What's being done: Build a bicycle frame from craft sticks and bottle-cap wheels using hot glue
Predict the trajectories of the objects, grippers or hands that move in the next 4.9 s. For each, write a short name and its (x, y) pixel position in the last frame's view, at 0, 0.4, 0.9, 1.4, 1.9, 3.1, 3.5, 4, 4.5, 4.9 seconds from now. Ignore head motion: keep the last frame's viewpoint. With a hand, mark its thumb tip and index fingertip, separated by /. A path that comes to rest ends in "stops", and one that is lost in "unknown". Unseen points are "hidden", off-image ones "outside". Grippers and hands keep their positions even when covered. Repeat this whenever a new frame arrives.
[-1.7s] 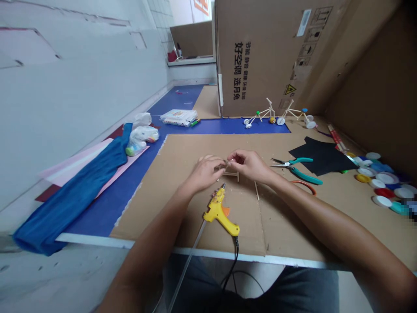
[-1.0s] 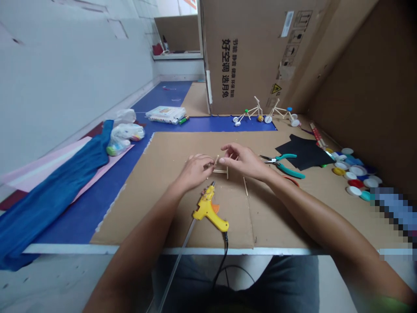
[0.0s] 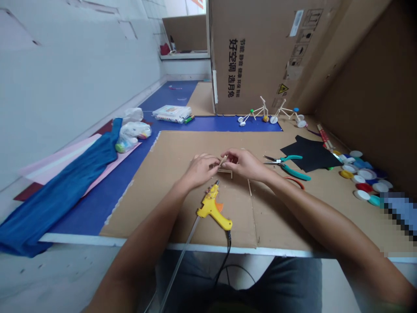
stick bicycle frame with white cap wheel: (222, 169) (215, 169) (215, 169) (215, 167) (216, 163) (216, 159) stops
left hand: (219, 167)/(221, 168) (197, 167)/(204, 152) (197, 174)/(208, 161) (197, 171)/(205, 165) (196, 167)/(203, 166) (199, 156)/(202, 155) (201, 157)/(204, 155) stops
right hand: (223, 165)/(221, 160) (222, 162)/(220, 163) (222, 161)/(220, 161) (222, 158)/(220, 154) (220, 150)/(219, 146) (219, 146)/(220, 152) (219, 142)/(219, 154) stops

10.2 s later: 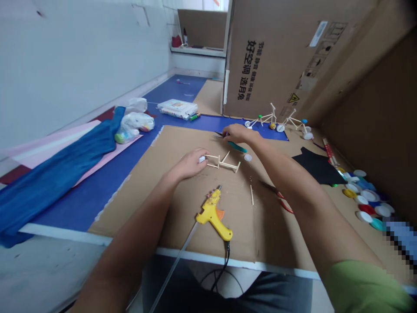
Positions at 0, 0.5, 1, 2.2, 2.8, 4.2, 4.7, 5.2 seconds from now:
left hand: (206, 161)/(210, 158) (205, 161)/(210, 158) (206, 160)/(211, 157) (205, 161)/(211, 154) (203, 160)/(208, 143) (256, 183)/(246, 181) (245, 206)/(240, 202) (215, 182)/(215, 180)
right hand: (226, 140)/(224, 137) (218, 142)/(218, 139) (218, 142)/(218, 139) (219, 140)/(221, 137) (234, 158)/(228, 153) (336, 217)/(329, 216) (334, 160)/(339, 160) unknown

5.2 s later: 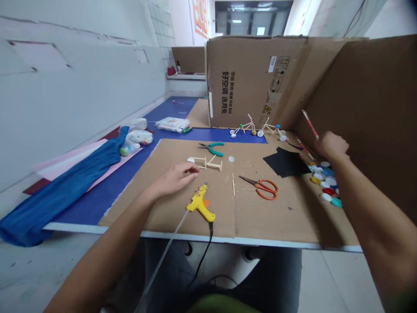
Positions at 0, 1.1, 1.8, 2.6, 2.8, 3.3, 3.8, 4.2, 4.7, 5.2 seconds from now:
long wooden stick: hidden (220, 157) (193, 171) (189, 168) (189, 170) (192, 180) (210, 184) (228, 183) (235, 198) (236, 195)
long wooden stick: hidden (220, 158) (193, 172) (189, 167) (189, 168) (191, 179) (211, 183) (248, 166) (244, 180) (205, 143)
left hand: (197, 174)/(199, 174) (202, 177)/(203, 187) (186, 160)/(192, 169) (176, 152)/(175, 159) (177, 154)/(174, 161) (185, 168)/(183, 178) (209, 169)/(205, 179) (230, 173)/(225, 182) (242, 181)/(238, 186) (212, 148)/(206, 152)

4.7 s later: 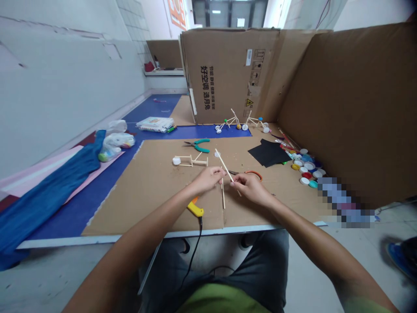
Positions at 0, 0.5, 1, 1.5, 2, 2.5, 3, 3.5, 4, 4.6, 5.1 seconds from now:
orange-handled scissors: (246, 175) (245, 176) (244, 176) (226, 136) (219, 132) (222, 149) (227, 144) (225, 146) (224, 145) stops
long wooden stick: (228, 173) (186, 141) (202, 141) (202, 147) (202, 147) (202, 142) (203, 141) (204, 147) stops
left hand: (227, 174)/(224, 180) (194, 146)/(188, 150) (204, 146)/(198, 147) (204, 150)/(198, 151) (204, 149)/(198, 152) (206, 145)/(199, 151) (206, 143)/(198, 146) (206, 148)/(198, 151) stops
right hand: (230, 184)/(231, 187) (247, 181)/(245, 177) (249, 180)/(245, 178) (226, 142)/(222, 135) (219, 137)/(215, 130) (215, 154)/(216, 152) (219, 151)/(223, 151) (215, 155)/(221, 155) (213, 152)/(221, 153) stops

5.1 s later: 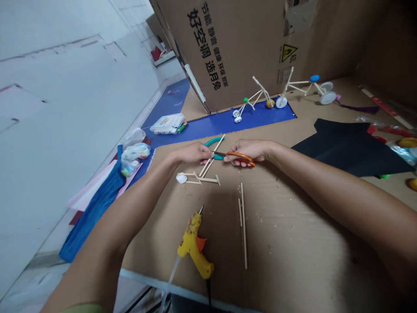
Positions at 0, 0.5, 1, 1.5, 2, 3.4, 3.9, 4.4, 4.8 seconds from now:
orange-handled scissors: (233, 156) (233, 157) (232, 157) (230, 159) (206, 211) (208, 245) (212, 238) (214, 245) (215, 239)
long wooden stick: (212, 156) (212, 155) (212, 156) (206, 141) (188, 166) (178, 212) (192, 205) (185, 216) (193, 209)
left hand: (216, 158)/(206, 164) (216, 159)/(207, 165) (216, 159)/(206, 165) (208, 145)/(207, 152) (178, 183)/(184, 192) (173, 225)/(184, 229) (184, 218)/(191, 220) (176, 230)/(181, 239) (186, 222)/(189, 224)
right hand: (219, 164)/(235, 163) (219, 165)/(235, 163) (220, 164)/(235, 163) (218, 161)/(228, 164) (181, 223)/(202, 210) (201, 249)/(203, 248) (198, 247)/(205, 239) (208, 252)/(210, 249) (209, 243)/(211, 240)

